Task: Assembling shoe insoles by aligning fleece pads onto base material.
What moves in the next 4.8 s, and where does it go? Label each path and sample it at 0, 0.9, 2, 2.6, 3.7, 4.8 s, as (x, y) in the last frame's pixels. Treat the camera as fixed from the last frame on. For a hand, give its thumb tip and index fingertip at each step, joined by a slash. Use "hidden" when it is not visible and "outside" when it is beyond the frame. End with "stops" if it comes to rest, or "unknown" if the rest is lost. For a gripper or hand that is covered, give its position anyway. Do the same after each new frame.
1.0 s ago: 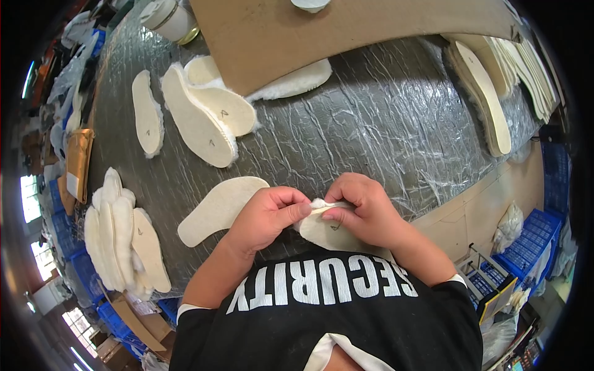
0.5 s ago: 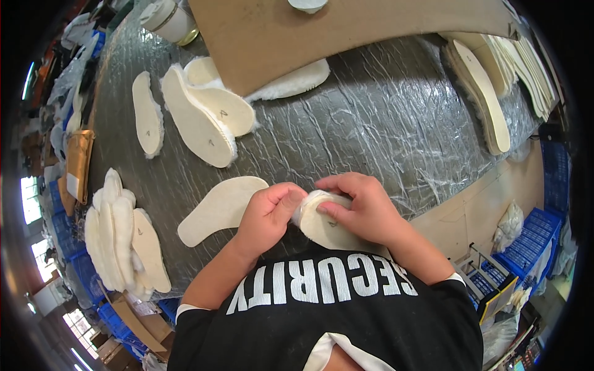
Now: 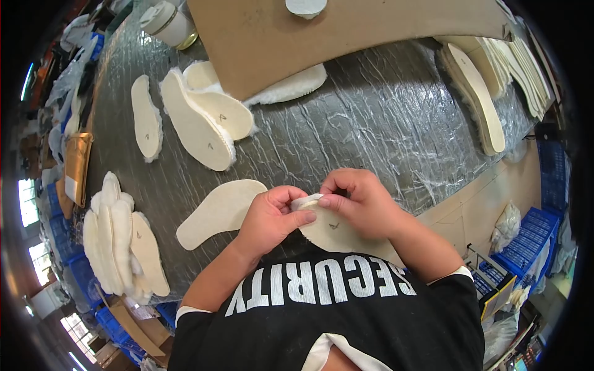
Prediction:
cream insole with fleece backing: (345, 232) (350, 224) (173, 95) stops
flat cream insole base: (218, 211) (218, 211) (220, 216) (264, 231) (293, 267) (314, 185)
white fleece pad: (305, 7) (305, 7) (305, 7) outside (304, 198) (344, 184)
left hand: (313, 216)/(310, 205) (308, 201)/(307, 191) (212, 197)/(208, 195) (296, 9)/(294, 14) (273, 283)/(278, 240) (291, 226)/(284, 178)
right hand: (318, 204)/(324, 198) (333, 211)/(334, 200) (267, 191)/(274, 186) (301, 213)/(298, 203) (322, 239)/(313, 250) (354, 174)/(338, 162)

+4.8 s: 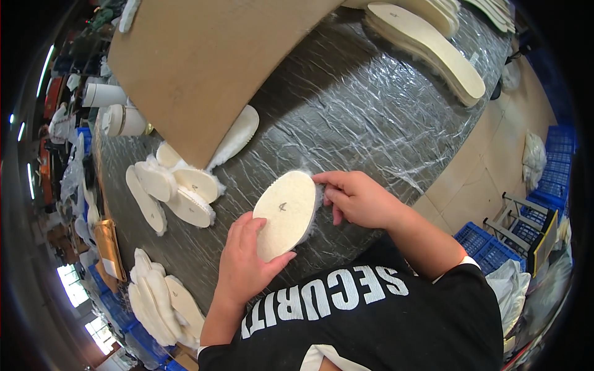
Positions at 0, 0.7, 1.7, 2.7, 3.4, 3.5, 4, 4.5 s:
flat cream insole base: (281, 223) (283, 219) (287, 228) (267, 246) (280, 232) (284, 230) (271, 239) (241, 276)
white fleece pad: (315, 209) (315, 206) (249, 246) (251, 241) (269, 217) (271, 216) (284, 250) (265, 277)
left hand: (286, 258)/(261, 221) (292, 255)/(265, 218) (251, 261)/(250, 247) (262, 250)/(267, 248) (242, 251)/(239, 242) (252, 253)/(238, 233) (280, 265)/(261, 234) (259, 275)/(257, 264)
right hand: (327, 192)/(311, 184) (326, 194)/(309, 182) (279, 255)/(263, 239) (280, 232)/(276, 227) (308, 233)/(281, 202) (312, 249)/(285, 201) (325, 228)/(290, 215) (267, 261)/(263, 248)

